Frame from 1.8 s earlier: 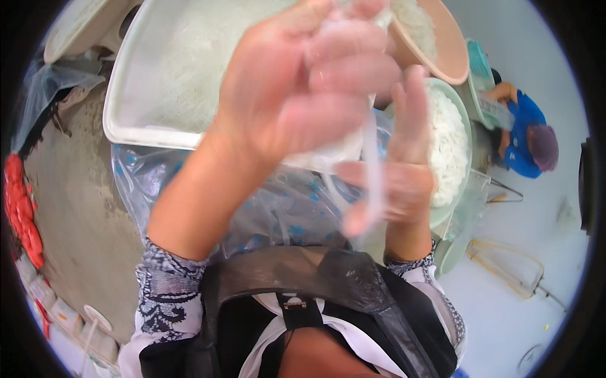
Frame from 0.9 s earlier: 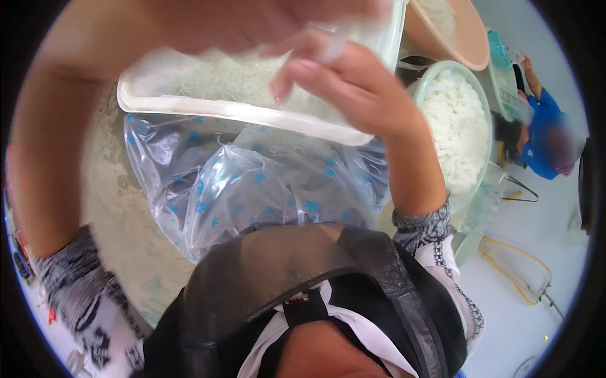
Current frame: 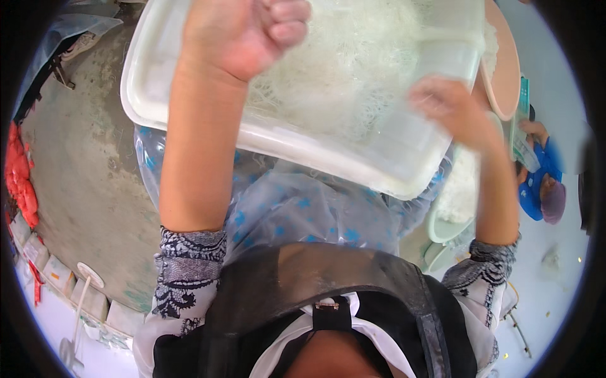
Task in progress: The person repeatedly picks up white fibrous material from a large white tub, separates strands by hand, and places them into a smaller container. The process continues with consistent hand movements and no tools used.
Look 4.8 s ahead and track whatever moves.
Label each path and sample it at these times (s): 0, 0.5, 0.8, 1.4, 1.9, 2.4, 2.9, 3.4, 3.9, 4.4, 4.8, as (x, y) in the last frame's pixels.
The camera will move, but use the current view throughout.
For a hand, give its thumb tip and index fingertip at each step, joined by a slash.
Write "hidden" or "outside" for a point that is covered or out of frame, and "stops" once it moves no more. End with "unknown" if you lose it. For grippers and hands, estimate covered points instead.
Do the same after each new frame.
bunch of white noodle strands: hidden hidden (455, 129) (345, 30) (369, 46) (387, 61) (442, 94) (417, 66) (430, 76) (417, 101) (363, 72)
left hand: outside outside (438, 111)/(423, 151) outside outside (399, 24)/(390, 54) (396, 36)/(396, 70) outside/(391, 38) outside/(420, 50) (397, 140)/(359, 159) (389, 76)/(340, 97)
right hand: (420, 107)/(419, 101) (409, 153)/(412, 153) (507, 153)/(501, 150) (424, 119)/(424, 111) (386, 142)/(389, 142) (497, 163)/(484, 149) (507, 123)/(486, 108) (498, 90)/(472, 67) (522, 89)/(482, 47) (480, 70)/(469, 60) (427, 91)/(416, 94)

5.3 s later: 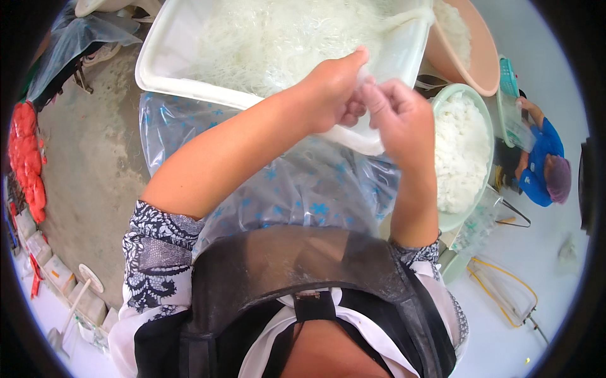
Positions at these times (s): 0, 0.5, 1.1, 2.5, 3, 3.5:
bunch of white noodle strands: (364, 77) hidden hidden (483, 74) (496, 102) (475, 99)
left hand: (364, 50)/(361, 79) (406, 82)/(385, 68) (345, 153)/(301, 161) outside/(408, 17) (452, 87)/(434, 92) (410, 105)/(387, 106)
right hand: (368, 89)/(366, 97) (340, 101)/(334, 78) (324, 74)/outside (478, 81)/(459, 72) (537, 124)/(521, 96) (519, 91)/(513, 88)

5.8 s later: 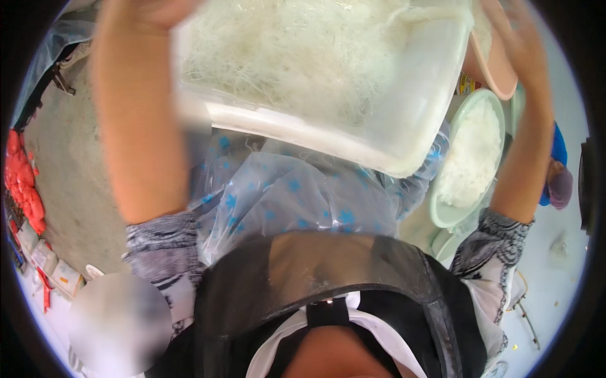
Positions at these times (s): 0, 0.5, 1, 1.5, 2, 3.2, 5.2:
right hand: (491, 4)/outside (294, 22)/(294, 13) outside (256, 95)/(262, 98) (342, 126)/(348, 119) (432, 92)/(400, 39) (329, 62)/(326, 67)

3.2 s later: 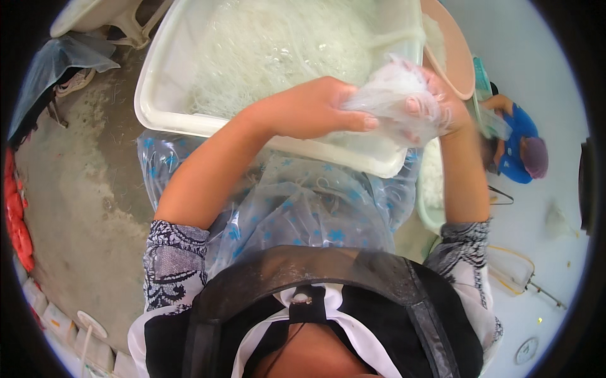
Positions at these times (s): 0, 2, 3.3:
bunch of white noodle strands: (398, 96) hidden outside
right hand: (397, 110)/(374, 83) (323, 107)/(320, 112) (377, 92)/(361, 101)

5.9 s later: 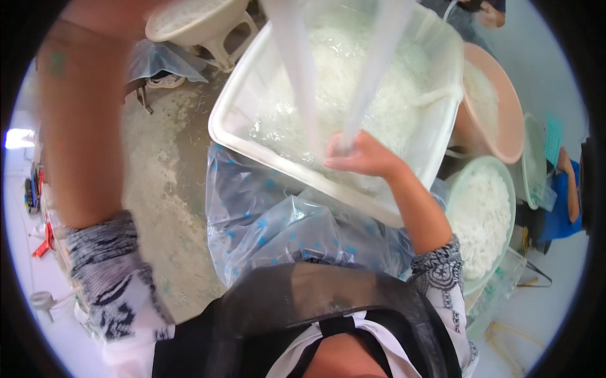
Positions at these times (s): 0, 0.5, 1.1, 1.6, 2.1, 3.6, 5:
bunch of white noodle strands: (371, 71) (387, 105) (390, 187) (394, 160) (398, 137) (371, 167) (381, 151)
right hand: (331, 165)/(332, 158) (451, 171)/(446, 186) (378, 200)/(372, 176) (355, 183)/(357, 185) (396, 137)/(388, 136) (371, 182)/(373, 176) (491, 170)/(485, 165)

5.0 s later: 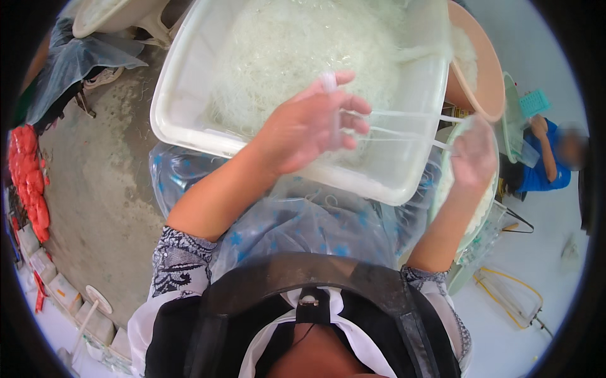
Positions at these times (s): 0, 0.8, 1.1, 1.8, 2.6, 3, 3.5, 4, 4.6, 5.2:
bunch of white noodle strands: (365, 115) (446, 188) (397, 176) (380, 113) (392, 160) (397, 181) (388, 159) (414, 157) (445, 155) (458, 193)
left hand: (336, 91)/(358, 88) (431, 227)/(417, 209) (235, 364)/(211, 313) (437, 55)/(385, 37) (320, 98)/(419, 145) (329, 121)/(434, 172) (394, 166)/(397, 158) (428, 249)/(424, 242) (437, 208)/(440, 180) (469, 179)/(445, 210)
right hand: (486, 126)/(480, 122) (451, 204)/(460, 195) (343, 105)/(299, 48) (415, 144)/(415, 113) (382, 186)/(383, 176) (384, 211)/(386, 197) (423, 169)/(419, 162) (481, 183)/(500, 163) (466, 126)/(456, 117) (445, 180)/(450, 168)

